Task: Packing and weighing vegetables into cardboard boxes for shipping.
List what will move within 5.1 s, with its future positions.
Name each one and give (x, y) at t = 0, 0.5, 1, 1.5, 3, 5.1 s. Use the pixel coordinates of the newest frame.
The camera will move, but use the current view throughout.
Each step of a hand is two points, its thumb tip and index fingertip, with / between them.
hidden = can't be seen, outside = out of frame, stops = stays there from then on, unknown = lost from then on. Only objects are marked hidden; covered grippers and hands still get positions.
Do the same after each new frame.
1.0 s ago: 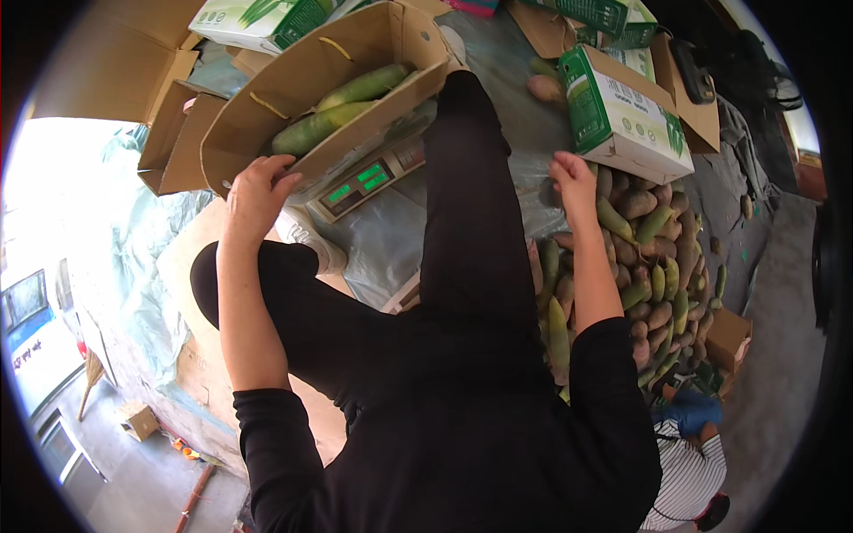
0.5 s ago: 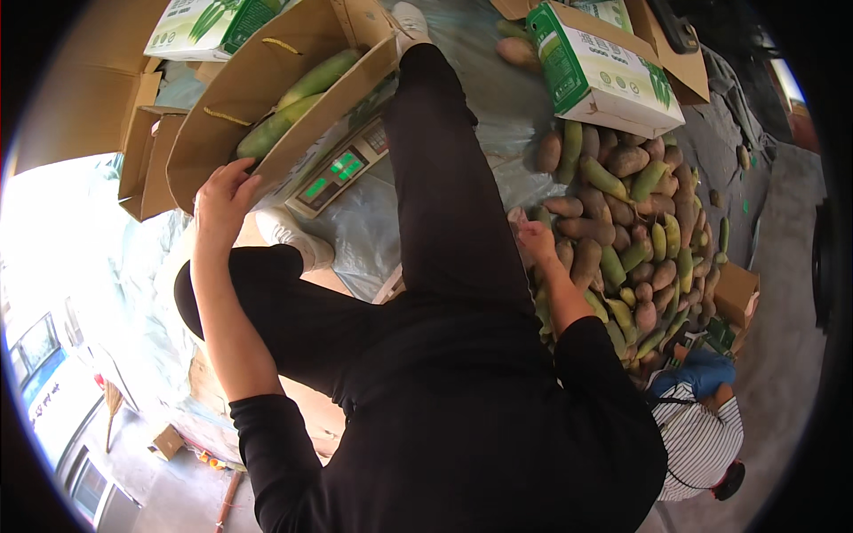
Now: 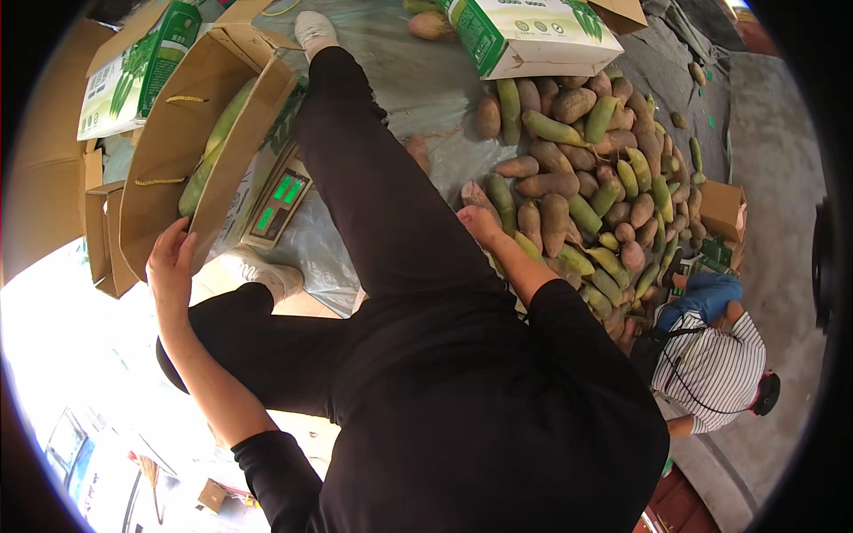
open cardboard box with yellow rope handles: (203, 147) (207, 151) (203, 158) (199, 160) (177, 172) (175, 239)
small green-brown radish: (529, 224) (532, 227) (527, 220) (526, 218) (236, 109) (236, 109)
left hand: (189, 238)/(183, 223) (188, 233)/(182, 219) (192, 236)/(185, 221) (191, 237)/(183, 222) (193, 242)/(182, 230) (167, 339)/(168, 332)
right hand: (454, 225)/(455, 221) (524, 208)/(527, 203) (522, 249)/(526, 234) (519, 251)/(525, 234) (237, 32)/(235, 17) (197, 128)/(184, 104)

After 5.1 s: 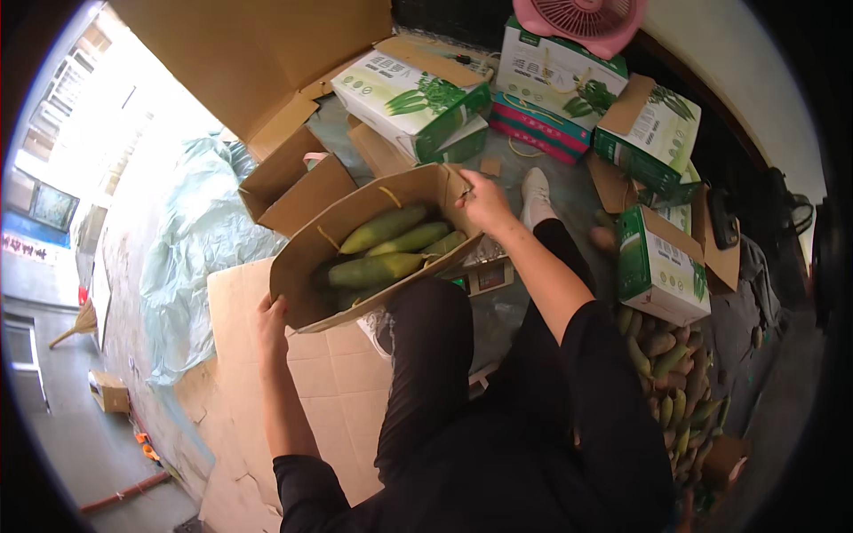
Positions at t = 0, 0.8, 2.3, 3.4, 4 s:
open cardboard box with yellow rope handles: (376, 248) (306, 429) (298, 423) hidden hidden
left hand: (282, 297)/(287, 293) (280, 478)/(278, 473) (350, 407)/(349, 396) (383, 279)/(389, 261) (429, 274)/(437, 257)
right hand: (458, 199)/(459, 173) (325, 366)/(315, 354) (610, 250)/(609, 238) (620, 330)/(628, 313) (634, 252)/(639, 244)

